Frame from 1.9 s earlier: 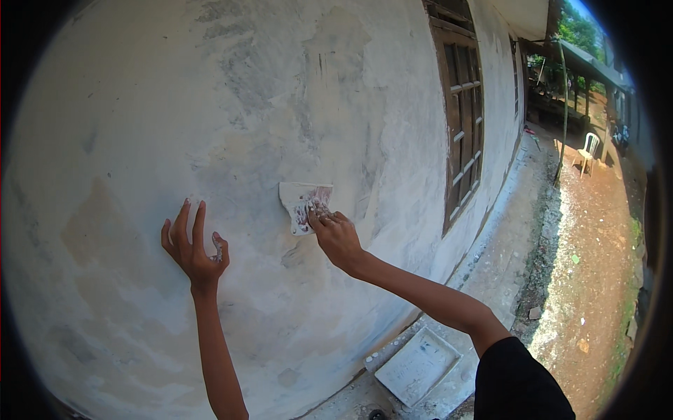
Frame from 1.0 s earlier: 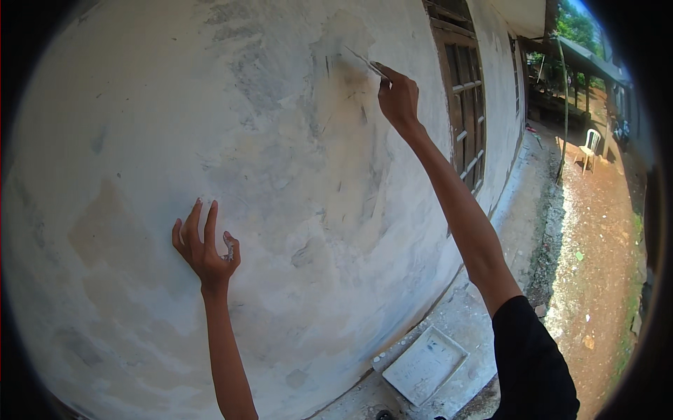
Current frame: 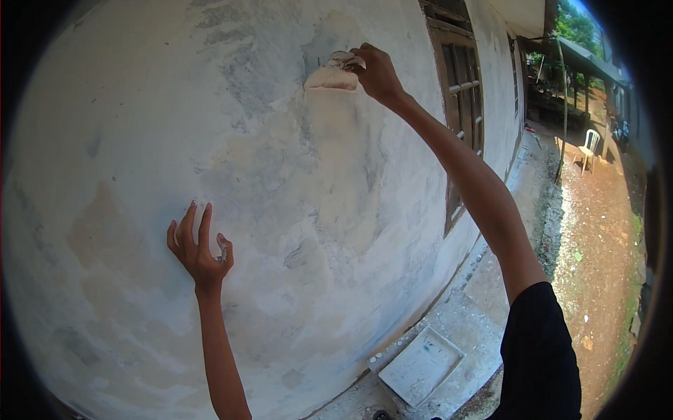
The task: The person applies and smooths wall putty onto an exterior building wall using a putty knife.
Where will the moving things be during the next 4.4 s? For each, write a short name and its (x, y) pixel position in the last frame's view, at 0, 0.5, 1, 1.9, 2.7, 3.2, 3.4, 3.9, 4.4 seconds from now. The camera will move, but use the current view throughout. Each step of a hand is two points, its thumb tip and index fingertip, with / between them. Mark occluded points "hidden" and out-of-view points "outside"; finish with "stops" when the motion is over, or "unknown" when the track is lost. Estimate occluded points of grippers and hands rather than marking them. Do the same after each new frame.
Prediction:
putty knife: (334, 75) (345, 217) (343, 153) (362, 224) (317, 142) (325, 243) (302, 96) (339, 237) (352, 112)
right hand: (351, 69)/(348, 59) (360, 234)/(349, 226) (354, 143)/(351, 135) (378, 238)/(368, 227) (341, 160)/(330, 146) (343, 236)/(334, 231) (326, 88)/(322, 78) (357, 250)/(346, 240) (368, 106)/(367, 98)

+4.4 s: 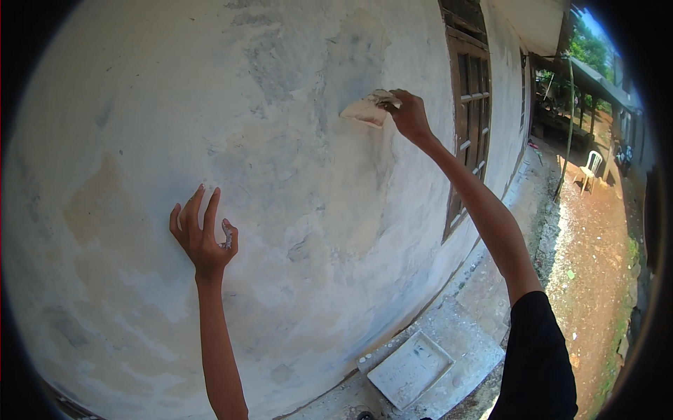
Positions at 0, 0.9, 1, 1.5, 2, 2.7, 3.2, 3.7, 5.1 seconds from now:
putty knife: (368, 109) (377, 213) (390, 157) (366, 280) (364, 204) (355, 295) (334, 307) (382, 101) (363, 204)
right hand: (385, 105)/(384, 97) (393, 205)/(388, 202) (407, 159)/(403, 153) (379, 292)/(370, 281) (385, 211)/(377, 198) (365, 301)/(361, 286) (350, 313)/(343, 299) (398, 123)/(391, 112) (374, 222)/(370, 209)

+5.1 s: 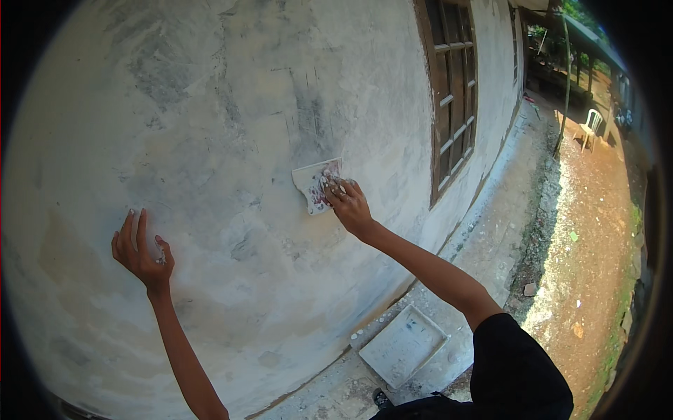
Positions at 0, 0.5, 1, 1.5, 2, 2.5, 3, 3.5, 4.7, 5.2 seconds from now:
putty knife: (318, 184) (308, 188) (345, 168) (304, 58) (319, 125) (306, 124) (298, 68) (321, 283) (320, 69) (304, 83)
right hand: (333, 202)/(325, 189) (325, 186)/(329, 174) (360, 168)/(365, 158) (328, 85)/(315, 64) (332, 150)/(315, 134) (322, 154)/(306, 137) (325, 64)/(314, 54) (341, 268)/(321, 265) (335, 53)/(326, 44) (318, 112)/(305, 97)

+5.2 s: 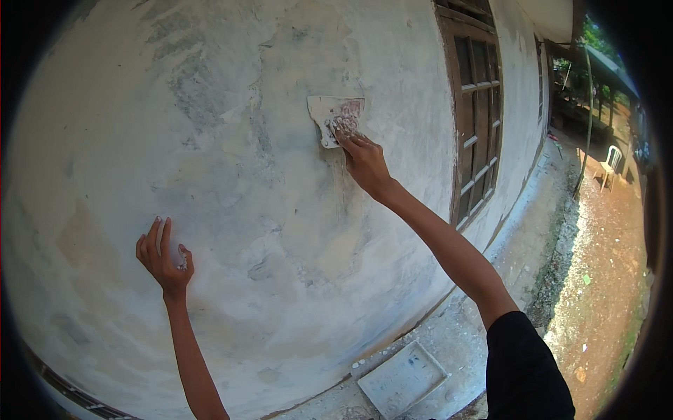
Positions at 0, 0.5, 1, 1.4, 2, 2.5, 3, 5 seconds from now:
putty knife: (335, 118) (351, 169) (351, 160) (342, 145) (412, 128) (360, 256) (332, 77) (340, 285)
right hand: (347, 147)/(336, 131) (376, 182)/(362, 169) (352, 190)/(341, 175) (358, 150)/(362, 152) (424, 144)/(424, 135) (380, 251)/(365, 244) (360, 90)/(347, 77) (353, 303)/(341, 295)

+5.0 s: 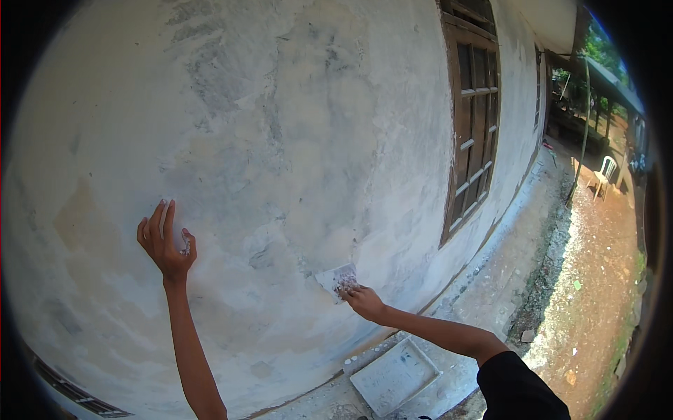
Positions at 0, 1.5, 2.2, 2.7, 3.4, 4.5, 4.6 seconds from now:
putty knife: (338, 280) (325, 213) (330, 61) (310, 204) (309, 286) (308, 297) (318, 234)
right hand: (350, 298)/(339, 290) (326, 239)/(321, 224) (353, 78)/(345, 64) (334, 194)/(323, 189) (327, 303)/(315, 293) (327, 298)/(316, 294) (342, 233)/(333, 228)

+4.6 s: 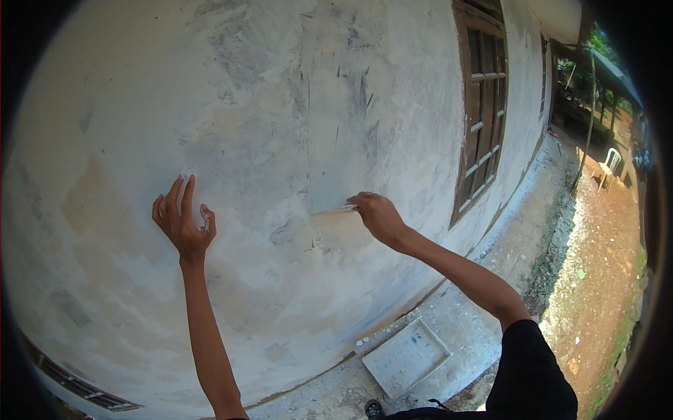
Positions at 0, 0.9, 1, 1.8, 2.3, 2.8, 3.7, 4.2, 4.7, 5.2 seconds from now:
putty knife: (336, 209) (356, 159) (352, 212) (332, 66) (327, 187) (345, 74) (396, 224) (349, 214) (342, 175) (334, 54)
right hand: (361, 207)/(351, 203) (370, 184)/(362, 170) (372, 231)/(360, 221) (343, 90)/(338, 76) (350, 184)/(345, 179) (361, 99)/(351, 87) (394, 239)/(394, 234) (363, 213)/(360, 202) (362, 160)/(352, 149) (354, 35)/(345, 22)

